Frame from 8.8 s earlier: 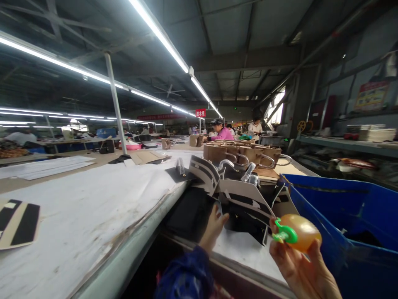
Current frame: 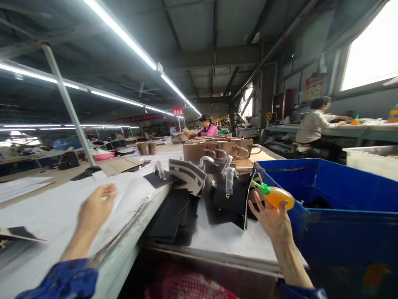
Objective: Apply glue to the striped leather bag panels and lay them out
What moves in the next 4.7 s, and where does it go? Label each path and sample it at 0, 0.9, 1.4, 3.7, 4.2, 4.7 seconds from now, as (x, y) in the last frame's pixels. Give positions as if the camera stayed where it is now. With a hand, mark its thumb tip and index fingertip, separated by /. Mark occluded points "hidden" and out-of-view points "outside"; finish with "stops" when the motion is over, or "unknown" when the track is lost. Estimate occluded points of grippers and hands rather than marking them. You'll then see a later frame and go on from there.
orange glue bottle with green nozzle: (277, 198) (285, 212) (230, 220) (214, 236) (216, 254) (215, 256)
beige and black striped leather panel: (231, 195) (219, 213) (171, 240) (202, 230) (197, 230) (195, 240)
left hand: (113, 192)/(112, 190) (194, 210)/(193, 203) (156, 252)/(148, 244) (184, 253)/(184, 240) (186, 250)/(195, 245) (184, 250)/(188, 236)
right hand: (286, 199)/(270, 191) (295, 215)/(276, 202) (238, 219)/(226, 215) (209, 253)/(215, 209) (227, 226)/(216, 224) unknown

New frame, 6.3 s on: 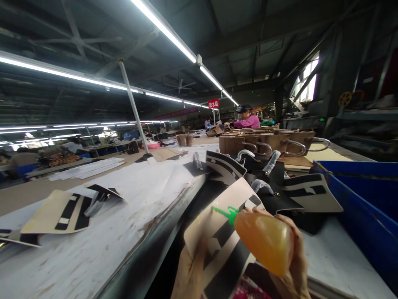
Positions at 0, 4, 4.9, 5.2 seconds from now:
orange glue bottle with green nozzle: (262, 238) hidden (317, 212) (330, 218)

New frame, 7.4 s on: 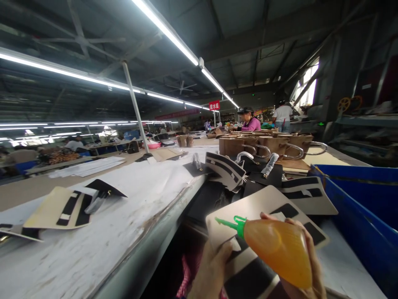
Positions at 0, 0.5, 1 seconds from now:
orange glue bottle with green nozzle: (277, 248) (270, 254) (271, 234)
beige and black striped leather panel: (261, 233) (260, 225) (249, 231)
right hand: (296, 234)/(287, 223) (283, 232)/(278, 222) (292, 229)/(279, 220)

